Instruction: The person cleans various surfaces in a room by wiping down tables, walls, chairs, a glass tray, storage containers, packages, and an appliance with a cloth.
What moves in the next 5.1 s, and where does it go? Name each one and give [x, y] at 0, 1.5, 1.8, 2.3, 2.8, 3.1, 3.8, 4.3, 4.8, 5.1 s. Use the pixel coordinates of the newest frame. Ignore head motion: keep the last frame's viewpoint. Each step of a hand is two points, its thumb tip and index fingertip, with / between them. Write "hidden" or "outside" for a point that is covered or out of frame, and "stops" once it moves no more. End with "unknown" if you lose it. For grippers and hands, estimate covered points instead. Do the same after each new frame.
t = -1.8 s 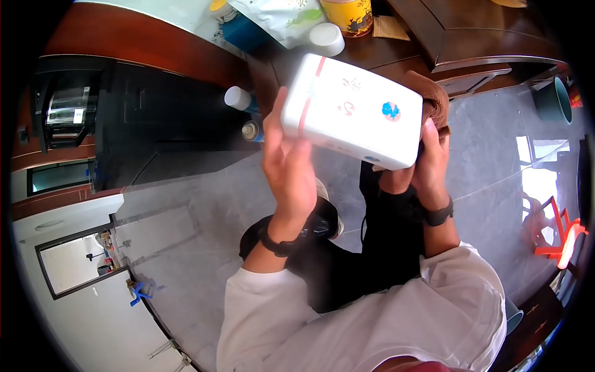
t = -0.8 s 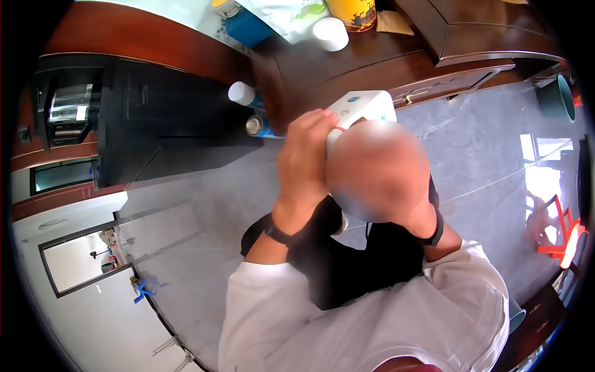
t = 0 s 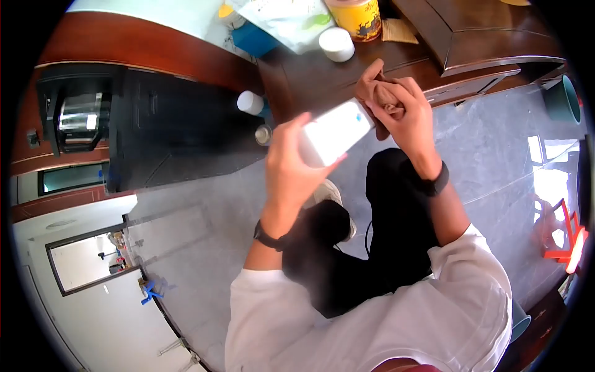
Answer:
white rectangular tea tin: [335, 133] [256, 50] stops
brown cleaning cloth: [379, 98] [342, 104] [349, 124] [346, 121] [288, 143] [200, 209] [102, 234] [98, 185] [96, 176] [95, 156]
left hand: [335, 150]/[304, 114] [332, 108]/[335, 86] [331, 129]/[337, 110] [327, 123]/[332, 106] [278, 147]/[281, 135] [204, 213]/[203, 202] [102, 246]/[101, 211] [99, 194]/[96, 179] [100, 179]/[97, 169] [99, 162]/[96, 151]
right hand: [372, 103]/[378, 86] [344, 104]/[340, 91] [353, 128]/[342, 114] [347, 129]/[337, 111] [294, 148]/[287, 138] [193, 222]/[193, 191] [109, 243]/[97, 215] [101, 193]/[95, 176] [97, 177]/[93, 164] [95, 163]/[91, 149]

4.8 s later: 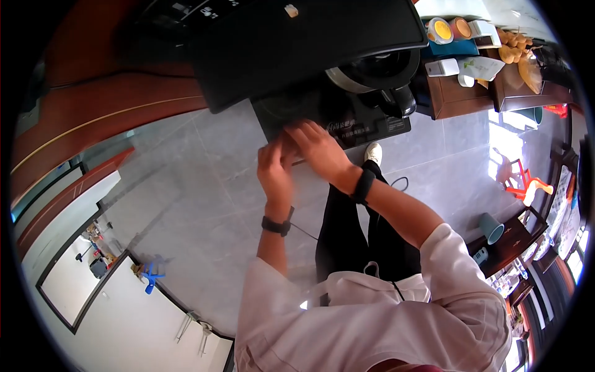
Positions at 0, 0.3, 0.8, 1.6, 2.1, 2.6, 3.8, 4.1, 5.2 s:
brown cleaning cloth: [292, 144] [306, 113] [274, 124] [302, 146] [365, 135] [383, 128] [365, 194] [352, 206] [241, 52]
left hand: [291, 148]/[282, 132] [300, 122]/[293, 103] [272, 134]/[265, 123] [298, 157]/[293, 141] [354, 144]/[359, 121] [373, 125]/[368, 114] [362, 202]/[349, 188] [345, 221]/[316, 198] [236, 70]/[212, 34]
right hand: [302, 147]/[288, 125] [308, 124]/[300, 101] [282, 131]/[268, 112] [310, 155]/[298, 134] [368, 147]/[369, 119] [388, 134]/[396, 116] [368, 207]/[371, 176] [374, 225]/[370, 179] [276, 69]/[236, 8]

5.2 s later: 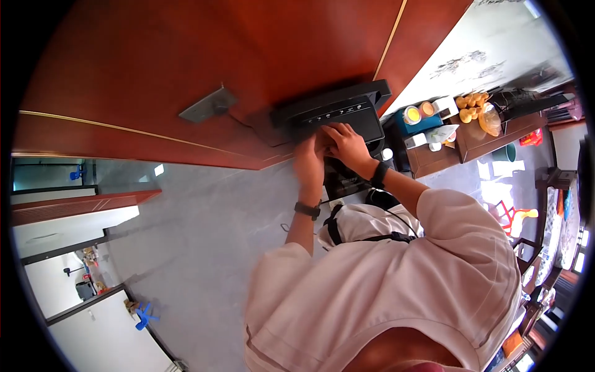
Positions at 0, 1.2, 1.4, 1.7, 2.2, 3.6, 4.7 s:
brown cleaning cloth: [324, 140] [373, 86] [347, 92] [286, 110] [332, 96] [282, 37] [476, 16]
left hand: [322, 146]/[316, 132] [367, 95]/[363, 78] [343, 100]/[336, 84] [289, 116]/[279, 104] [329, 104]/[322, 90] [277, 49]/[272, 35] [468, 18]/[478, 10]
right hand: [333, 148]/[325, 126] [378, 97]/[374, 73] [354, 100]/[347, 78] [297, 117]/[287, 97] [340, 105]/[332, 82] [299, 37]/[294, 20] [471, 25]/[481, 9]

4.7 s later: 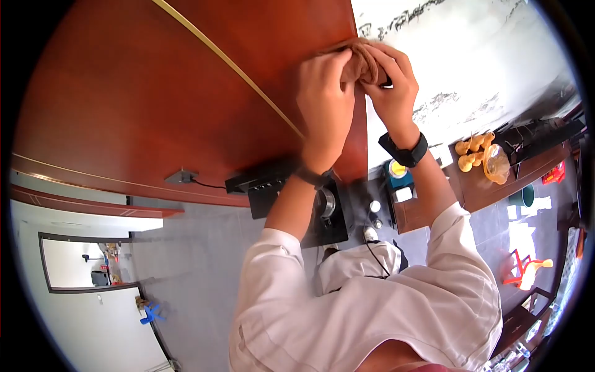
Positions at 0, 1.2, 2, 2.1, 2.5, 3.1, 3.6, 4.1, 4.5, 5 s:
brown cleaning cloth: [361, 65] [339, 245] [299, 242] [304, 242] [304, 245] [351, 261] [405, 231] [411, 221] [416, 226] [410, 229]
left hand: [344, 77]/[349, 59] [335, 248]/[333, 242] [296, 245]/[294, 239] [303, 245]/[301, 239] [300, 250]/[299, 242] [348, 265]/[348, 258] [401, 235]/[402, 229] [408, 224]/[410, 218] [413, 229]/[413, 225] [408, 232]/[407, 229]
right hand: [368, 77]/[365, 50] [343, 251]/[339, 236] [302, 247]/[298, 237] [307, 245]/[304, 236] [307, 250]/[303, 240] [355, 266]/[355, 256] [406, 237]/[407, 227] [413, 223]/[415, 215] [418, 230]/[419, 222] [412, 231]/[413, 226]

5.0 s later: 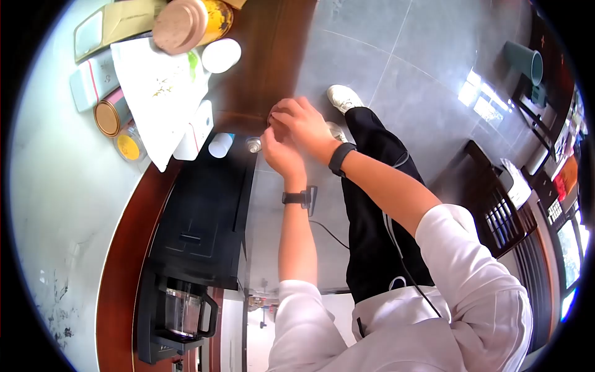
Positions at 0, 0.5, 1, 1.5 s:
brown cleaning cloth: [279, 126] [378, 161] [443, 209] [484, 275]
left hand: [286, 128]/[278, 125] [371, 166]/[371, 156] [437, 209]/[443, 202] [484, 272]/[487, 276]
right hand: [286, 126]/[275, 117] [379, 163]/[377, 153] [443, 216]/[451, 207] [479, 275]/[484, 278]

